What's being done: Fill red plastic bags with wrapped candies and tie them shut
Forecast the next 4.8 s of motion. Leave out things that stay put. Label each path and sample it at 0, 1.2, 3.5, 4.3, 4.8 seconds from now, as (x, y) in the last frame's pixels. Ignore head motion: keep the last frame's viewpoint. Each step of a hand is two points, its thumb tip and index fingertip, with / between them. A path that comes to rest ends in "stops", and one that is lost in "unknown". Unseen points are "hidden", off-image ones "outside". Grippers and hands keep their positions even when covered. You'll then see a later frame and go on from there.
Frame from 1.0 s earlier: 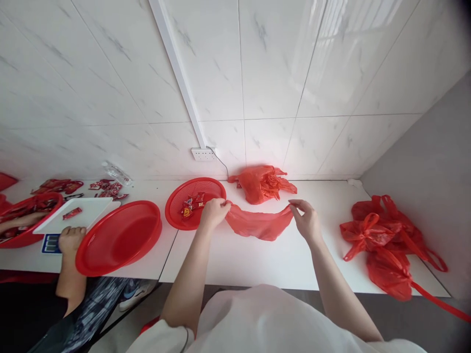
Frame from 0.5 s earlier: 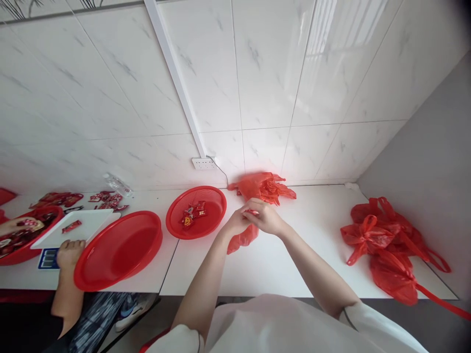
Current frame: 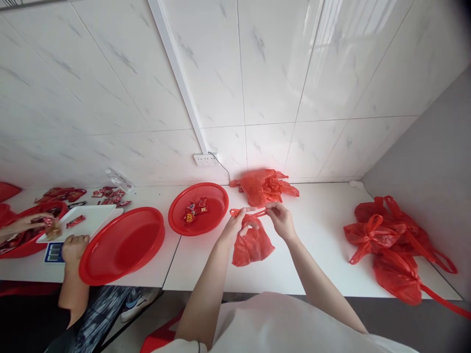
red plastic bag: (252, 242) (258, 245) (341, 218) (342, 205) (342, 205)
left hand: (246, 208)/(256, 212) (243, 225)/(254, 219) (238, 261)/(240, 275) unknown
right hand: (266, 210)/(265, 209) (255, 233)/(252, 225) (342, 224)/(348, 219) (277, 198)/(277, 192) (277, 182)/(277, 183)

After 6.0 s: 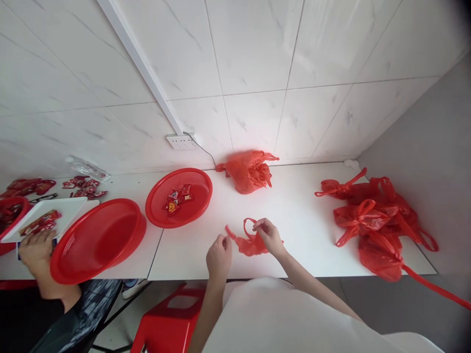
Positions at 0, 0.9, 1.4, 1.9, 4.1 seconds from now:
red plastic bag: (250, 243) (255, 247) (254, 245) (242, 239) (239, 227)
right hand: (257, 226)/(255, 227) (287, 216)/(285, 215) (248, 253)/(250, 260) (257, 238)/(255, 231) (251, 243)/(245, 214)

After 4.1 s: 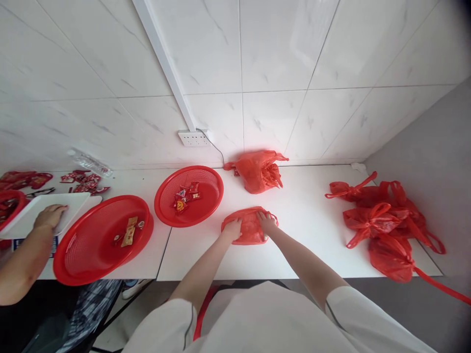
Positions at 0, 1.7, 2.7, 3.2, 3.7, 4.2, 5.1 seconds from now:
red plastic bag: (249, 226) hidden (253, 240) stops
red plastic mesh basket: (189, 196) (232, 204) (228, 210) (230, 211) (181, 213) (194, 216) (231, 224)
red and white wrapped candy: hidden hidden (247, 225) (252, 222) (271, 216) hidden hidden
left hand: (244, 234)/(245, 221) (214, 242)/(215, 237) (222, 254)/(219, 241) (222, 253)/(220, 242) (188, 252)/(183, 246) (194, 258)/(190, 248) (221, 264)/(216, 253)
right hand: (261, 241)/(254, 212) (236, 233)/(233, 222) (242, 223)/(241, 217) (249, 216)/(245, 217) (271, 211)/(268, 212) unknown

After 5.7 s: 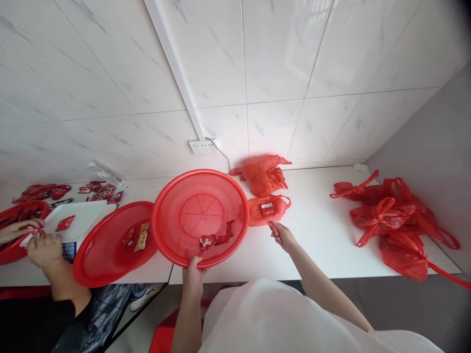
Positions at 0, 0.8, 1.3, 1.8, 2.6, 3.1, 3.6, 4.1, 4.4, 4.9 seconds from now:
red plastic mesh basket: (200, 218) (211, 214) (235, 213) (212, 213) (216, 211) (237, 214) (206, 216) (194, 221) (215, 214) (212, 221)
red and gold wrapped candy: hidden (229, 238) (238, 240) (249, 232) hidden hidden hidden hidden hidden hidden
dark red wrapped candy: hidden hidden hidden (223, 235) (223, 235) (246, 235) (267, 238) (264, 208) hidden hidden
long red wrapped candy: hidden hidden hidden (233, 224) (233, 224) (233, 224) (233, 224) (233, 224) (230, 230) (230, 263)
left hand: (203, 257)/(198, 246) (210, 256)/(203, 245) (229, 255)/(225, 242) (206, 254)/(204, 245) (215, 256)/(209, 243) (228, 256)/(226, 246) (209, 255)/(205, 248) (200, 260)/(194, 252) (213, 259)/(206, 246) (213, 263)/(211, 258)
right hand: (272, 220)/(269, 225) (249, 225)/(247, 221) (236, 247)/(233, 241) (254, 229)/(254, 234) (246, 221)/(242, 214) (237, 257)/(238, 249) (264, 227)/(259, 230) (268, 211)/(268, 211) (239, 227)/(238, 218) (229, 269)/(221, 260)

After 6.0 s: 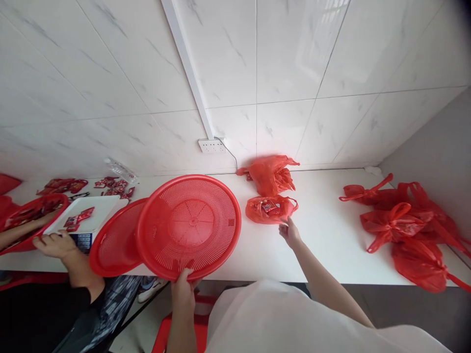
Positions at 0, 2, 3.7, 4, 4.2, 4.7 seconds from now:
red plastic bag: (270, 210) (270, 210) (270, 210) (272, 208) (273, 206) (283, 216)
red plastic mesh basket: (189, 227) hidden (141, 223) stops
red plastic mesh basket: (119, 239) (173, 203) (209, 203) stops
left hand: (193, 268)/(187, 261) (170, 248)/(168, 240) (249, 229)/(250, 231) (267, 213)/(269, 206) (264, 209)/(266, 203) (275, 209)/(277, 195)

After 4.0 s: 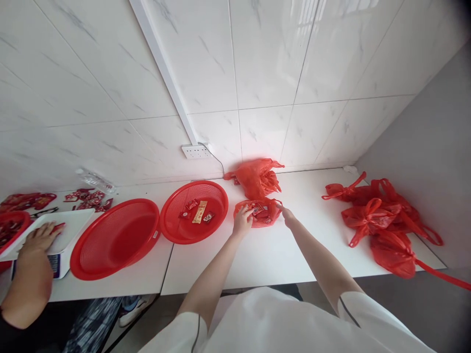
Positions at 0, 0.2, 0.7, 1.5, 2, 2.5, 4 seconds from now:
red plastic bag: (258, 213) (259, 210) (266, 221) (249, 233) (256, 254) (245, 249) (244, 259)
left hand: (254, 218)/(256, 210) (251, 214)/(253, 208) (257, 214)/(259, 200) (255, 236)/(251, 228) (248, 227)/(256, 232) (235, 222)/(246, 218) (223, 225)/(236, 228)

